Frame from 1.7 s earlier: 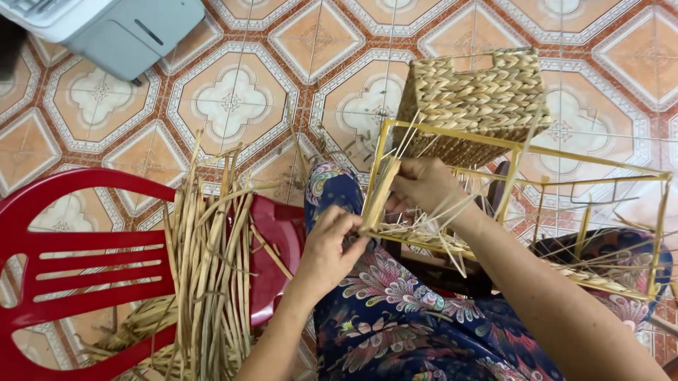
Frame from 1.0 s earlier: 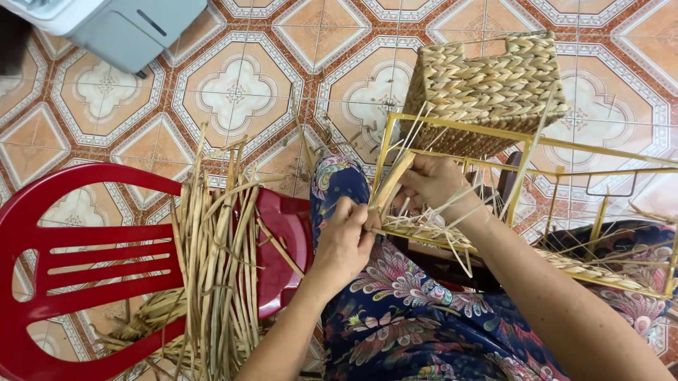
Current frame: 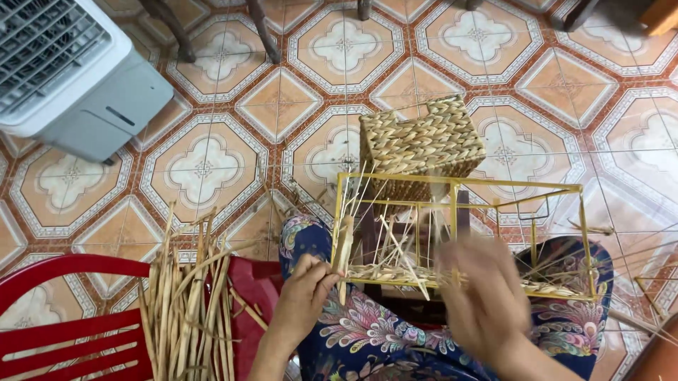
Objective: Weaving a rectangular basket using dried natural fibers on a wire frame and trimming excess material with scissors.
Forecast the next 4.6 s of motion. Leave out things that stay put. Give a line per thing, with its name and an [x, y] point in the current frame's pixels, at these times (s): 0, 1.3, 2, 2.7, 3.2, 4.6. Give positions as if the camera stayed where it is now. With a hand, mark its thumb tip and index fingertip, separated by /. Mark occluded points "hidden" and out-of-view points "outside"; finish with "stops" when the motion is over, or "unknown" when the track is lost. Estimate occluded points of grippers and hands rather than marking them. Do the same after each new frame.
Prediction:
flat dried fiber strip: [345, 241] [370, 358] [382, 318] [359, 171] [378, 175] [359, 235]
left hand: [335, 277]/[339, 272] [333, 278]/[330, 269] [329, 282]/[342, 273] [341, 285]/[345, 274] [328, 273]/[320, 255] [354, 285]/[345, 271]
right hand: [448, 269]/[445, 250] [358, 343]/[342, 327] [426, 349]/[408, 333] [368, 107]/[359, 104] [406, 113]/[402, 116] [366, 219]/[362, 225]

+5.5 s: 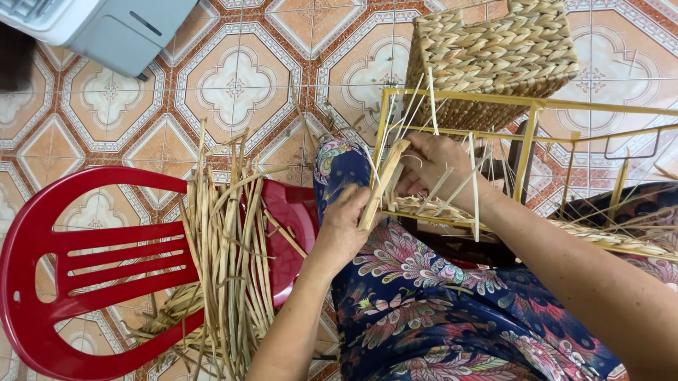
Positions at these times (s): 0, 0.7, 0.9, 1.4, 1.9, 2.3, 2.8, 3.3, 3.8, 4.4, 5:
yellow wire basket frame: [523, 171] [523, 172] [523, 171] [524, 172] [524, 174] [518, 166] [515, 164] [515, 173] [502, 189] [520, 185] [530, 182]
flat dried fiber strip: [388, 171] [381, 176] [381, 176] [379, 167] [393, 152] [404, 284] [428, 297] [374, 278] [361, 119] [427, 129] [415, 171]
left hand: [380, 216]/[376, 201] [383, 217]/[378, 192] [380, 218]/[378, 197] [379, 224]/[382, 206] [377, 208]/[384, 205] [379, 202]/[377, 203] [382, 200]/[371, 201] [373, 196]/[381, 198] [365, 205]/[374, 206] [394, 212]/[391, 203] [401, 236]/[388, 222]
right hand: [402, 160]/[397, 160] [392, 164]/[392, 173] [390, 185]/[388, 187] [443, 178]/[434, 153] [408, 243]/[389, 221] outside [410, 302]/[402, 278] [389, 340]/[361, 311] [360, 128]/[350, 125] [450, 54]/outside [431, 149]/[422, 150]

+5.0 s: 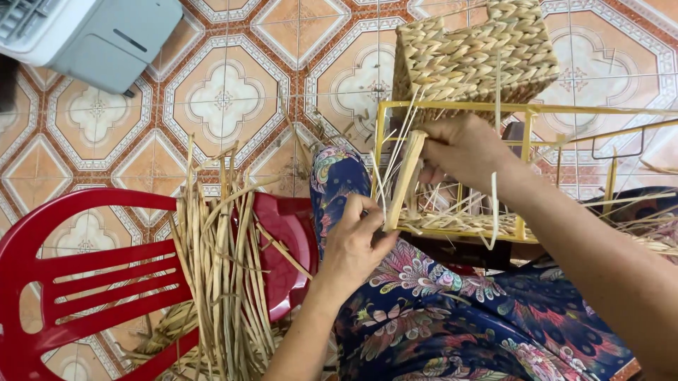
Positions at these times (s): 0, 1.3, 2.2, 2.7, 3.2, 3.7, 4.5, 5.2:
flat dried fiber strip: [408, 169] [396, 174] [393, 178] [407, 307] [543, 281] [288, 157] [419, 104] [438, 146]
left hand: [398, 236]/[383, 222] [396, 225]/[390, 218] [394, 219]/[383, 217] [396, 217]/[382, 215] [378, 229]/[374, 222] [398, 214]/[401, 209] [399, 198]/[396, 207] [403, 238]/[394, 218]
right hand: [423, 147]/[414, 148] [450, 163]/[451, 120] [413, 250]/[403, 236] [412, 285]/[397, 267] [545, 283]/[531, 272] [481, 265]/[461, 252] [496, 96]/[499, 78] [465, 80]/[462, 75]

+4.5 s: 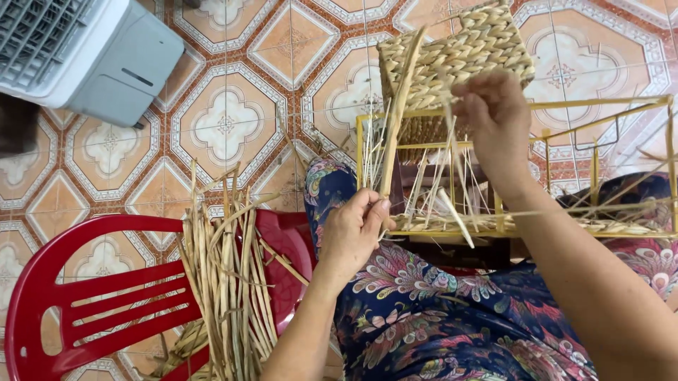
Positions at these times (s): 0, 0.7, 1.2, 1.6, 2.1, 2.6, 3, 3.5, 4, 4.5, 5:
flat dried fiber strip: [397, 111] [416, 149] [406, 172] [402, 176] [414, 174] [404, 182] [439, 310] [440, 311] [384, 130] [395, 146] [405, 182]
left hand: [387, 202]/[385, 211] [395, 241]/[385, 222] [394, 232]/[388, 225] [394, 236]/[380, 221] [384, 229]/[378, 209] [383, 223]/[379, 203] [390, 222]/[384, 202] [381, 221]/[387, 224] [387, 217]/[378, 220] [397, 226]/[393, 218] [401, 241]/[390, 227]
right hand: [471, 98]/[472, 81] [430, 86]/[426, 83] [403, 163]/[399, 169] [403, 177]/[396, 184] [600, 154]/[595, 121] [407, 257]/[395, 242] [454, 301]/[416, 273] [448, 327]/[428, 304] [591, 135]/[564, 150] [411, 159]/[378, 154] [406, 176]/[399, 170]

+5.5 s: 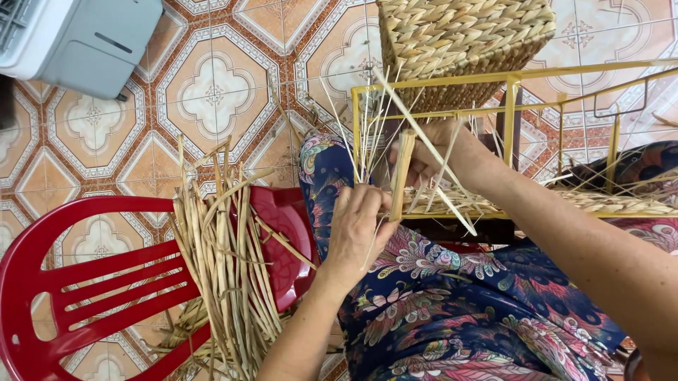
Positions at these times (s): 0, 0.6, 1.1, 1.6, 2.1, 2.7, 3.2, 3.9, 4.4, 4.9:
flat dried fiber strip: [403, 167] [397, 168] [398, 170] [406, 168] [417, 288] [495, 271] [363, 281] [368, 121] [420, 124] [426, 158]
left hand: [397, 223]/[386, 203] [394, 226]/[386, 209] [391, 223]/[385, 204] [399, 203]/[393, 206] [399, 207]/[387, 207] [402, 211]/[391, 209] [392, 219]/[399, 210] [390, 200]/[390, 198] [398, 219]/[398, 198] [414, 223]/[401, 215]
right hand: [399, 151]/[396, 160] [397, 150]/[396, 165] [403, 150]/[395, 164] [611, 182]/[603, 174] [461, 375]/[462, 370] [498, 293]/[478, 275] [432, 309]/[411, 288] [436, 226]/[420, 244] [423, 130]/[414, 119] [433, 145]/[423, 148]

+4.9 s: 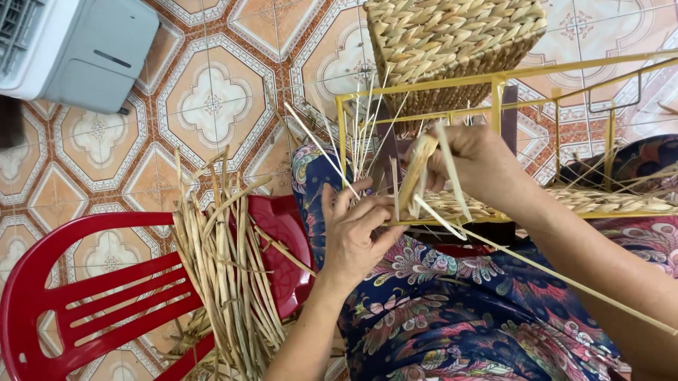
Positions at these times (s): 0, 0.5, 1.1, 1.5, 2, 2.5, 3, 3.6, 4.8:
yellow wire basket frame: [497, 148] [496, 151] [498, 152] [500, 152] [499, 154] [497, 155] [500, 154] [490, 163] [493, 154]
flat dried fiber strip: [416, 167] [415, 173] [406, 175] [404, 176] [435, 308] [448, 307] [470, 310] [382, 127] [412, 181]
left hand: [408, 232]/[394, 224] [402, 230]/[391, 211] [397, 225]/[391, 201] [396, 218]/[389, 197] [398, 217]/[390, 198] [398, 215]/[395, 194] [393, 212]/[400, 211] [398, 212]/[388, 222] [409, 235]/[391, 211]
right hand: [422, 154]/[413, 158] [415, 162]/[411, 169] [508, 178]/[503, 163] [425, 233]/[410, 236] [490, 363]/[498, 366] [467, 269]/[434, 240] [467, 305]/[450, 289] [451, 337]/[436, 321] [413, 161]/[404, 170]

